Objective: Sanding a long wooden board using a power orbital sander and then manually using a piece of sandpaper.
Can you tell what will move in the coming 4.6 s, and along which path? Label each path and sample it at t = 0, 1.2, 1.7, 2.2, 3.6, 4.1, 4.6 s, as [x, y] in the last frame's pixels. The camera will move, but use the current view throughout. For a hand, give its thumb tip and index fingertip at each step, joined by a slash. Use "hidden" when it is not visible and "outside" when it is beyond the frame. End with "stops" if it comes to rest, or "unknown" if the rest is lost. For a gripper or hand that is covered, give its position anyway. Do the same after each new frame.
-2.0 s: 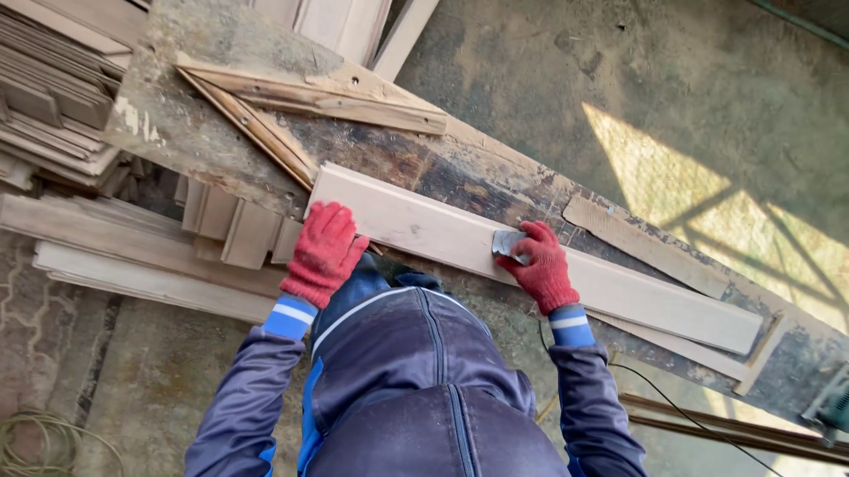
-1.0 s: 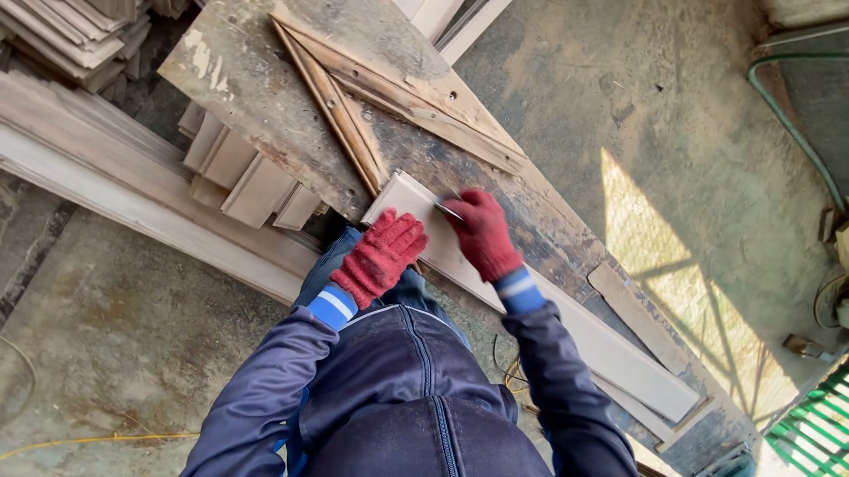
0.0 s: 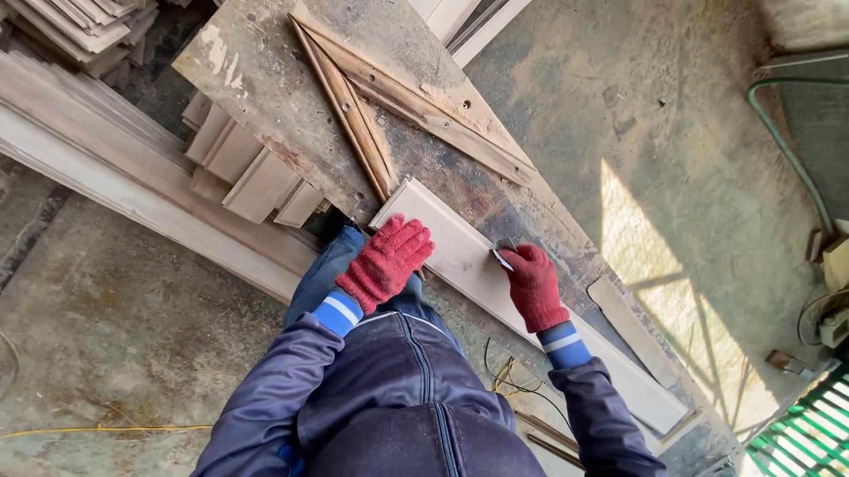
long pale wooden board: [517, 301] [594, 322] [627, 341] [621, 343] [572, 316] [557, 320] [557, 320]
small folded piece of sandpaper: [503, 253] [569, 296] [558, 293] [555, 296] [445, 250] [429, 244] [422, 228]
left hand: [426, 260]/[435, 243] [421, 253]/[433, 237] [419, 255]/[431, 238] [410, 255]/[424, 237] [398, 203]/[384, 210] [398, 216]/[389, 223] [459, 300]/[464, 296]
right hand: [500, 256]/[493, 249] [567, 304]/[561, 293] [566, 304]/[560, 295] [563, 304]/[558, 299] [437, 263]/[445, 255] [426, 260]/[430, 249] [424, 221]/[424, 232]

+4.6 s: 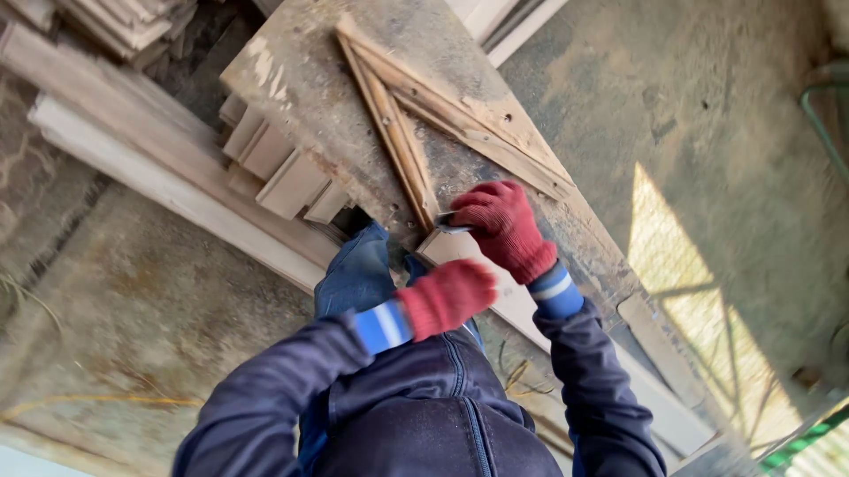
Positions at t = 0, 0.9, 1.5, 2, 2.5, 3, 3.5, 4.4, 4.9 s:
long pale wooden board: [550, 329] [550, 356] [550, 357] [560, 345] [588, 343] [605, 344] [628, 339] [638, 348] [632, 348]
small folded piece of sandpaper: [451, 223] [442, 263] [437, 265] [494, 222] [501, 227] [487, 213] [510, 286] [553, 319] [612, 370]
left hand: [478, 297]/[484, 293] [531, 316]/[514, 294] [524, 309]/[514, 288] [454, 251]/[432, 236] [455, 242]/[432, 235] [458, 240]/[434, 231] [507, 233]/[489, 208] [539, 259]/[549, 243] [582, 301]/[579, 285]
right hand: [453, 216]/[452, 226] [434, 252]/[446, 262] [437, 246]/[445, 258] [490, 232]/[503, 226] [496, 234]/[501, 232] [487, 222]/[491, 220] [503, 292]/[511, 290] [555, 325]/[556, 328] [612, 380]/[614, 377]

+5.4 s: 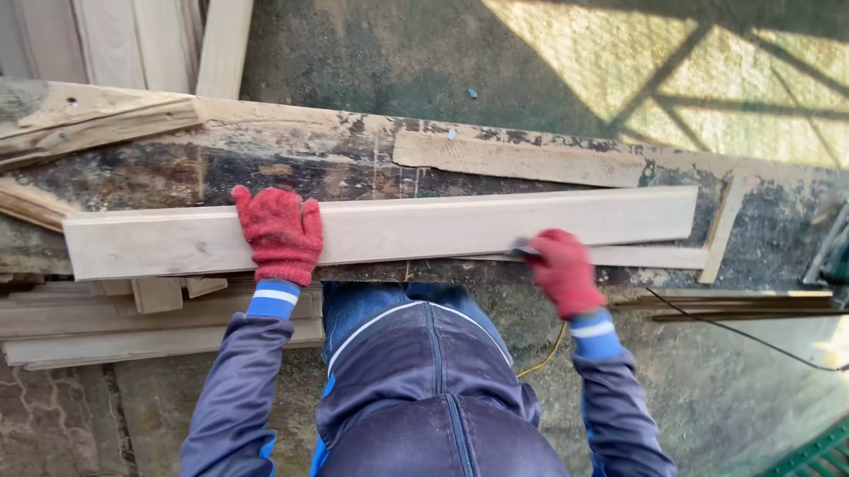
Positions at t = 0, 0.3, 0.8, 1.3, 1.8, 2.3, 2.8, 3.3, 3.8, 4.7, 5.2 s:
long pale wooden board: [395, 229] [394, 229] [382, 227] [383, 226] [388, 228] [388, 222] [395, 223] [397, 222] [384, 217] [385, 216] [397, 209]
small folded piece of sandpaper: [523, 246] [489, 204] [492, 204] [500, 207] [533, 205] [581, 193] [615, 192] [517, 251] [349, 251] [546, 242] [537, 235]
left hand: [315, 200]/[297, 203] [316, 199]/[302, 198] [311, 198]/[300, 197] [312, 195]/[301, 192] [314, 194]/[304, 192] [310, 194]/[304, 203] [314, 193]/[308, 197] [312, 190]/[303, 197] [309, 189]/[298, 197] [322, 178]/[305, 180] [507, 175]/[490, 182]
right hand: [527, 255]/[521, 249] [495, 205]/[489, 207] [500, 204]/[494, 208] [507, 205]/[502, 209] [542, 202]/[537, 201] [582, 196]/[583, 191] [620, 189]/[624, 188] [525, 245]/[516, 244] [366, 255]/[356, 252] [539, 245]/[541, 242] [537, 241]/[538, 239]

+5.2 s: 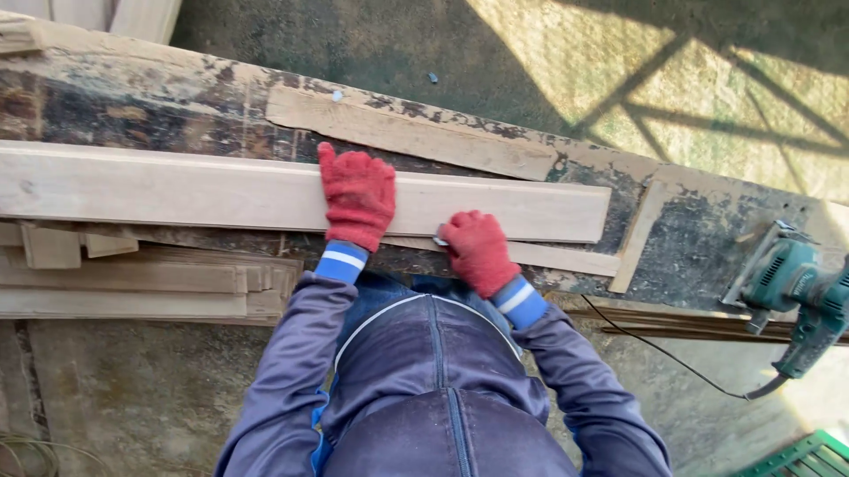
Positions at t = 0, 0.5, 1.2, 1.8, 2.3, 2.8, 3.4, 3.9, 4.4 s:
small folded piece of sandpaper: [442, 237] [517, 246] [497, 242] [500, 234] [613, 232] [599, 185] [593, 219] [591, 195] [596, 190]
right hand: [442, 244]/[442, 242] [512, 253]/[511, 247] [493, 247]/[496, 244] [508, 237]/[509, 235] [614, 214]/[625, 213] [592, 184]/[601, 184] [585, 206]/[594, 212] [582, 188]/[593, 195] [596, 180]/[602, 185]

